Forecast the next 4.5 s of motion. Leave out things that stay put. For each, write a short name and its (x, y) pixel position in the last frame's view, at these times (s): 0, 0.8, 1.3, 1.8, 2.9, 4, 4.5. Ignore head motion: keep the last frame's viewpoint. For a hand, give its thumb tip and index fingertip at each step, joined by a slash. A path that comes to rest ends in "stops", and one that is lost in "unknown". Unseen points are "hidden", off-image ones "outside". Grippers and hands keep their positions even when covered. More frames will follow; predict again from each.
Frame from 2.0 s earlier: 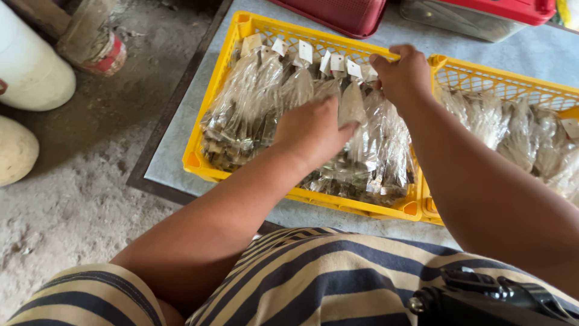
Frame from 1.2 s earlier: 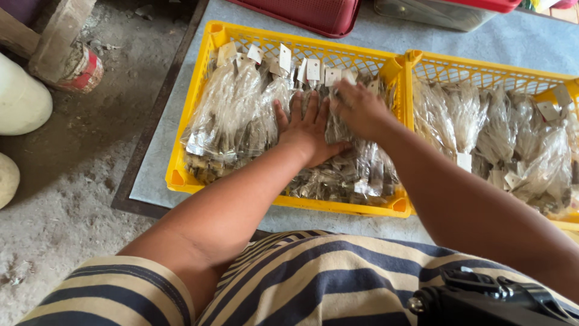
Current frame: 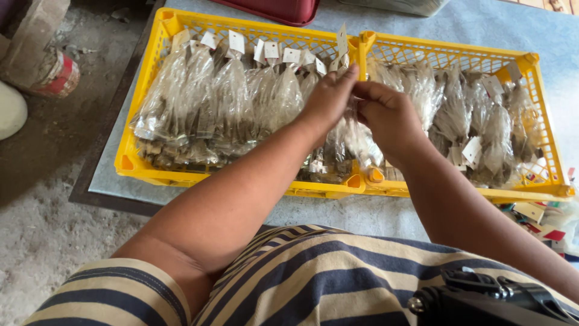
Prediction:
tagged bundle of clear plastic sleeves: (351, 113) (284, 91) (268, 99) (270, 90) (270, 90) (270, 90) hidden
tagged bundle of clear plastic sleeves: (497, 136) (497, 136) (497, 136) (497, 136) (491, 126) (333, 58) (258, 78)
left hand: (355, 67)/(357, 82) (313, 105)/(313, 92) (295, 128)/(273, 102) (297, 115)/(285, 70) (322, 81)/(304, 62) (332, 39)/(341, 54) (283, 27)/(274, 39)
right hand: (361, 102)/(349, 86) (308, 55)/(302, 46) (289, 75)/(291, 52) (291, 94)/(296, 64) (485, 122)/(489, 109) (326, 85)/(351, 20) (261, 140)/(265, 79)

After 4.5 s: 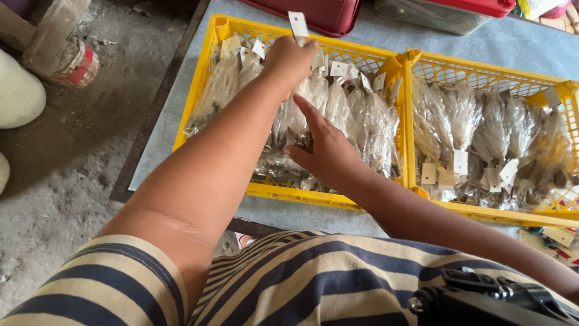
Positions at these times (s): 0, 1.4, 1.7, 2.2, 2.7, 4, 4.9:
tagged bundle of clear plastic sleeves: (299, 95) (333, 121) (333, 121) (333, 121) (333, 121) hidden hidden
tagged bundle of clear plastic sleeves: (552, 140) (552, 140) (552, 140) (526, 141) (448, 112) (254, 94) (307, 120)
left hand: (316, 41)/(304, 52) (346, 88)/(331, 64) (346, 80)/(328, 65) (349, 85)/(337, 73) (422, 94)/(406, 106) (271, 62)/(266, 36) (314, 116)/(316, 81)
right hand: (288, 153)/(298, 93) (387, 116)/(397, 100) (517, 145)/(525, 138) (508, 146)/(527, 151) (420, 110)/(428, 106) (283, 105)/(286, 82) (327, 133)/(319, 93)

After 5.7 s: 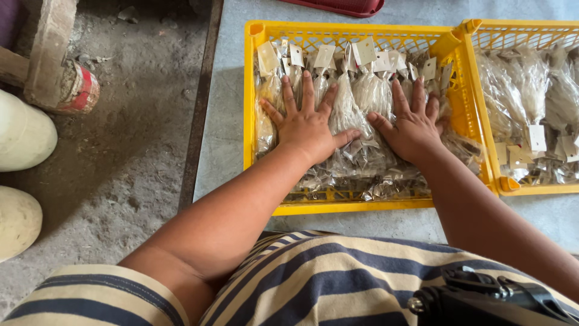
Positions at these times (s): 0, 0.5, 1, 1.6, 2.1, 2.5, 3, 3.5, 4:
tagged bundle of clear plastic sleeves: (533, 89) (533, 89) (533, 89) (533, 89) (533, 89) (533, 89) (496, 83) (514, 66) (323, 57)
left hand: (359, 136)/(334, 83) (382, 174)/(361, 101) (360, 159)/(341, 93) (325, 138)/(296, 98) (318, 145)/(292, 104) (316, 132)/(288, 96) (397, 102)/(390, 100) (451, 79)/(442, 88) (314, 29)/(307, 19)
right hand: (366, 118)/(394, 79) (370, 153)/(403, 102) (359, 142)/(386, 97) (321, 183)/(322, 143) (320, 176)/(318, 145) (425, 115)/(438, 109) (436, 110)/(450, 105) (423, 127)/(425, 122) (355, 154)/(355, 123)

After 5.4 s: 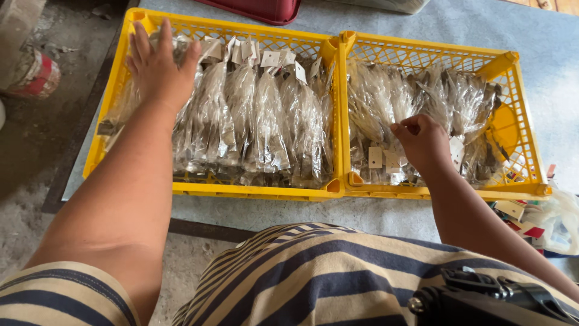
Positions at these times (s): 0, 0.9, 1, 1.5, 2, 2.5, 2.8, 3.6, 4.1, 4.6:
tagged bundle of clear plastic sleeves: (403, 100) (374, 91) (363, 92) (250, 55) (174, 85) (167, 97) stops
tagged bundle of clear plastic sleeves: hidden hidden hidden (386, 107) (386, 107) (386, 107) (386, 107) (387, 97) (253, 74) (229, 98)
left hand: (197, 45)/(164, 21) (369, 105)/(364, 112) (376, 92)/(375, 114) (270, 14)/(263, 5) (228, 56)/(196, 8) (232, 87)/(210, 59) (200, 56)/(162, 22) (161, 25)/(140, 19) (304, 54)/(286, 46) (265, 11)/(250, 1)
right hand: (393, 128)/(405, 128) (401, 122)/(407, 106) (379, 118)/(386, 107) (299, 166)/(293, 130) (308, 153)/(303, 129) (322, 148)/(319, 130) (367, 119)/(366, 110) (397, 109)/(416, 92) (274, 136)/(281, 116) (246, 154)/(239, 128)

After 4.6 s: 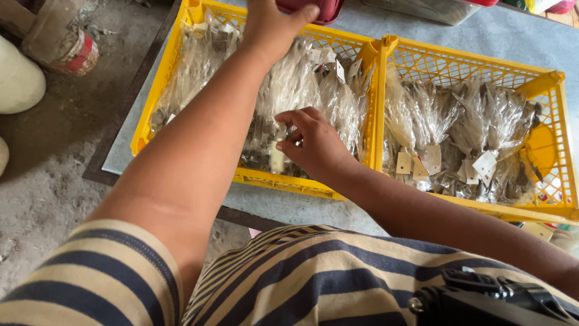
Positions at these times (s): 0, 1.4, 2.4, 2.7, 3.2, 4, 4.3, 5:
tagged bundle of clear plastic sleeves: (289, 86) (284, 75) stops
tagged bundle of clear plastic sleeves: (434, 116) (430, 107) (398, 77) (351, 76) (324, 91) (335, 85) stops
tagged bundle of clear plastic sleeves: hidden hidden hidden (393, 101) (393, 101) (390, 103) (395, 105) (409, 95)
left hand: (314, 8)/outside (377, 61)/(362, 46) (403, 72)/(400, 82) (349, 44)/(343, 40) (339, 57)/(324, 18) (336, 81)/(320, 58) (348, 34)/(332, 28) (416, 87)/(410, 108)
right hand: (280, 146)/(277, 120) (419, 133)/(435, 129) (379, 116)/(380, 103) (331, 143)/(329, 133) (304, 149)/(298, 127) (390, 127)/(409, 119) (394, 144)/(416, 118) (407, 115)/(415, 103)

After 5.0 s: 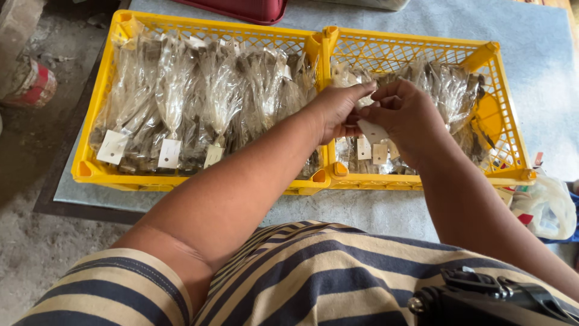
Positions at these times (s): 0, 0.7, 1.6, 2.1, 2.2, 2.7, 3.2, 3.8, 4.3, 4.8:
tagged bundle of clear plastic sleeves: (355, 95) (306, 88) (300, 109) (285, 105) stops
tagged bundle of clear plastic sleeves: hidden (396, 101) (396, 101) (396, 101) (396, 101) (396, 101) (391, 102) (327, 56) (281, 93) (285, 102)
left hand: (372, 83)/(370, 104) (320, 21)/(287, 10) (332, 53)/(317, 30) (338, 94)/(321, 68) (337, 94)/(320, 68) (342, 73)/(323, 49) (356, 68)/(340, 59) (361, 54)/(357, 63) (303, 7)/outside (324, 88)/(315, 61)
right hand: (365, 112)/(373, 99) (303, 145)/(307, 127) (301, 146)/(305, 131) (308, 155)/(303, 134) (308, 157)/(302, 138) (359, 116)/(357, 109) (382, 134)/(388, 129) (335, 106)/(334, 102) (289, 143)/(296, 129) (295, 152)/(297, 133)

